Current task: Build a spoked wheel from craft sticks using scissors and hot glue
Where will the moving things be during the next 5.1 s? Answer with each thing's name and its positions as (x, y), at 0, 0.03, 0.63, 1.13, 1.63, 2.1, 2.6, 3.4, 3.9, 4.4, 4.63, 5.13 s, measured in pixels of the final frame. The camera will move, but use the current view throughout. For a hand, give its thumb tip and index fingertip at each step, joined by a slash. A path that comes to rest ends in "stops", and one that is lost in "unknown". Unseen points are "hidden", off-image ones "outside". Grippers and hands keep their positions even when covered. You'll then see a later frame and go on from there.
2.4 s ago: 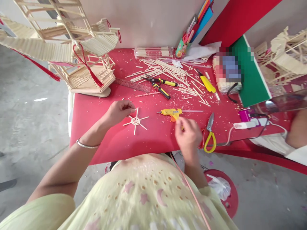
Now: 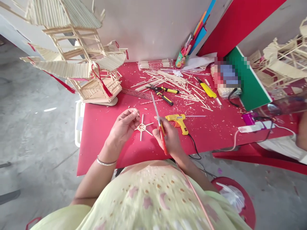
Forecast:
red and yellow handled scissors: (160, 125) (159, 125) (149, 125) (150, 126) (157, 123) (155, 118) (152, 119) stops
short craft stick piece: (137, 112) (137, 112) (137, 113) (138, 114) (140, 118) hidden hidden hidden hidden hidden hidden hidden
left hand: (138, 112)/(136, 113) (138, 112)/(135, 113) (140, 114)/(138, 117) (140, 113)/(139, 116) (139, 119)/(139, 119) (139, 121)/(139, 122) unknown
right hand: (153, 128)/(155, 119) (151, 129)/(155, 119) (143, 132)/(149, 118) (145, 130)/(149, 122) (151, 126)/(152, 120) (151, 127)/(153, 115) (148, 128)/(151, 115) stops

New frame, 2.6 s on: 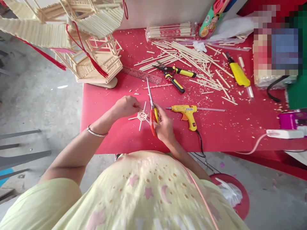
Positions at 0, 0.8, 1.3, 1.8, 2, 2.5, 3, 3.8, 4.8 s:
red and yellow handled scissors: (153, 109) (152, 110) (152, 110) (151, 110) (151, 110) (151, 110) (151, 110) (156, 114) (150, 122)
short craft stick piece: hidden hidden hidden hidden hidden hidden hidden (140, 103) (139, 111)
right hand: (148, 119)/(154, 103) (148, 118)/(153, 104) (147, 119)/(152, 104) (147, 119)/(152, 104) (148, 120)/(151, 104) (149, 120)/(152, 104) (148, 120)/(151, 104) (149, 124)/(155, 110) (141, 132)/(146, 118)

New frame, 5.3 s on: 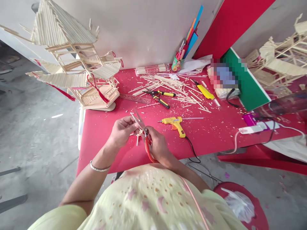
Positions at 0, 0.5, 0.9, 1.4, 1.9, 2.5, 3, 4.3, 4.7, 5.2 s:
red and yellow handled scissors: (146, 133) (149, 129) (152, 128) (149, 125) (145, 124) (145, 124) (150, 128) hidden (149, 135) (158, 144)
left hand: (142, 124)/(140, 125) (140, 120)/(138, 121) (137, 124)/(136, 125) (135, 127)/(137, 128) (136, 127)/(137, 128) (135, 127)/(136, 129) (137, 123)/(137, 124) stops
right hand: (143, 136)/(143, 131) (144, 131)/(145, 127) (145, 132)/(146, 125) (145, 131)/(146, 121) (142, 132)/(142, 121) (141, 132)/(142, 122) (144, 132)/(146, 125) unknown

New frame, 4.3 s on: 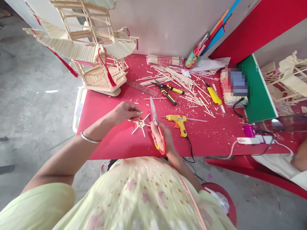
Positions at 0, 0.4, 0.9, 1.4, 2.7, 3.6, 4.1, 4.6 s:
red and yellow handled scissors: hidden (153, 129) (160, 138) (158, 137) (158, 133) stops

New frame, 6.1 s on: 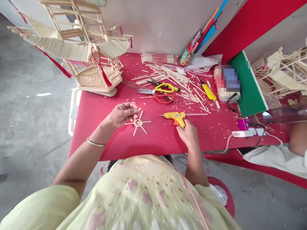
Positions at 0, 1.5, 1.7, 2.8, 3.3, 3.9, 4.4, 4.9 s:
yellow hot glue gun: (177, 118) (159, 103) (159, 103) (159, 104) (157, 106) stops
short craft stick piece: (139, 110) (136, 108) (136, 108) (135, 106) stops
left hand: (139, 111)/(138, 109) (137, 110)/(137, 110) (137, 110)/(137, 110) (135, 108)/(134, 109) stops
right hand: (179, 126)/(180, 122) (160, 111)/(164, 107) (160, 111)/(164, 107) (160, 112)/(164, 108) (158, 113)/(162, 109) stops

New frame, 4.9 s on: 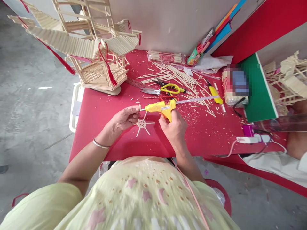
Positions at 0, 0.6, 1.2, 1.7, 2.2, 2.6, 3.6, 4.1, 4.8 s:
yellow hot glue gun: (163, 109) (167, 109) (180, 125) stops
short craft stick piece: (140, 107) (140, 109) (142, 116) hidden hidden hidden hidden hidden hidden
left hand: (140, 111)/(137, 110) (140, 112)/(138, 112) (141, 118)/(142, 117) (141, 118)/(141, 119) stops
right hand: (163, 116)/(167, 113) (166, 117)/(171, 114) (163, 131)/(163, 129) (147, 134)/(145, 129) stops

